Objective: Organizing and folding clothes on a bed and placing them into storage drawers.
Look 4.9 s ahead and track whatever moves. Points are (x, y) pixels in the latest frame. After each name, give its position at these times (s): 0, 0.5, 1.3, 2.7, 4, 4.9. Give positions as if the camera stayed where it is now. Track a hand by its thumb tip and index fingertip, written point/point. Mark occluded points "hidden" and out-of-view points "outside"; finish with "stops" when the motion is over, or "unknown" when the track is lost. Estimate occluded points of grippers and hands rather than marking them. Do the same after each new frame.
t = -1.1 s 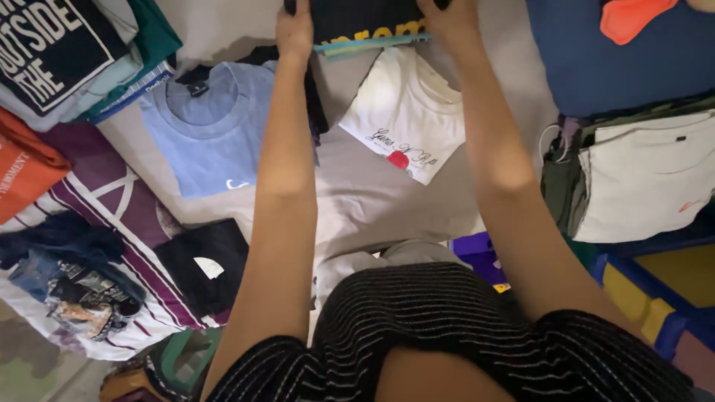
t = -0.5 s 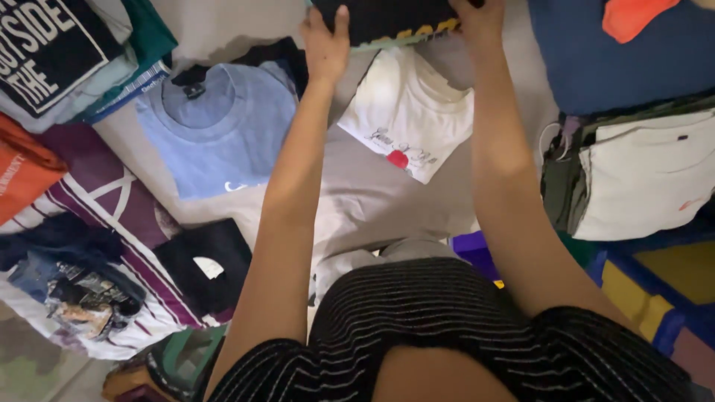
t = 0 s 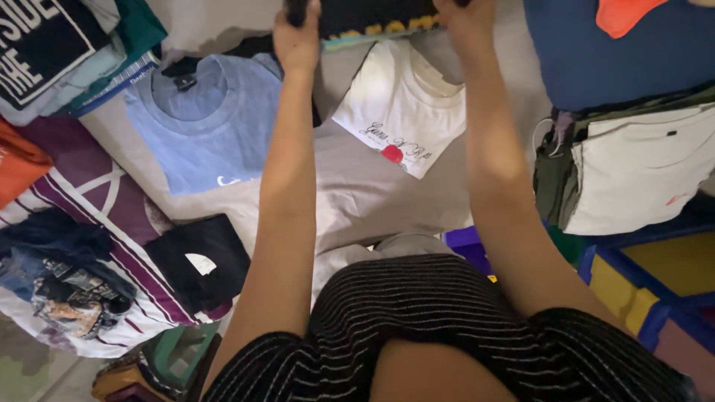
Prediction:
stack of folded shirts with black yellow-lettered shirt on top: (378, 18) (359, 48) hidden hidden hidden hidden
white Guns N' Roses T-shirt: (400, 108) (422, 117) (385, 215) (382, 237) (386, 212) (378, 225)
left hand: (318, 3)/(301, 14) (390, 119)/(365, 108) (368, 239)/(360, 208) (394, 266)/(361, 245) (311, 261)/(302, 258) (340, 213)/(339, 215)
right hand: (440, 0)/outside (439, 153)/(439, 150) (382, 249)/(389, 214) (407, 280)/(404, 272) (471, 198)/(471, 193) (452, 229)/(453, 215)

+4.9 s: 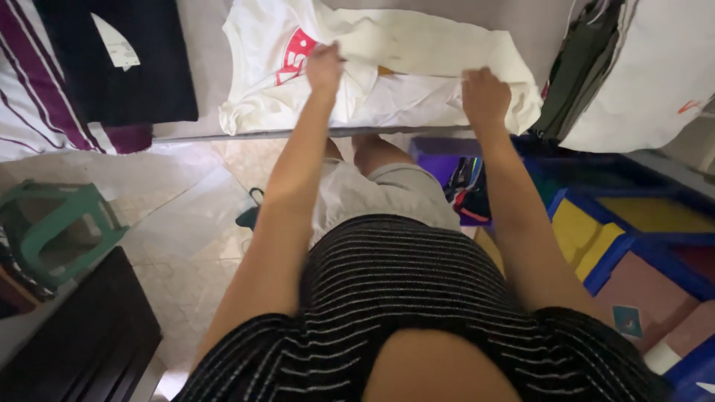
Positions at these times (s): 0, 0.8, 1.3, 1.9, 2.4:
white Guns N' Roses T-shirt: (382, 69) (365, 88) (382, 54) (382, 68) (370, 73)
left hand: (339, 53)/(335, 61) (234, 106)/(245, 108) (266, 87)/(227, 94) (241, 130)/(213, 122) outside
right hand: (463, 92)/(467, 78) outside/(541, 12) (457, 86)/(487, 46) (431, 132)/(429, 127) unknown

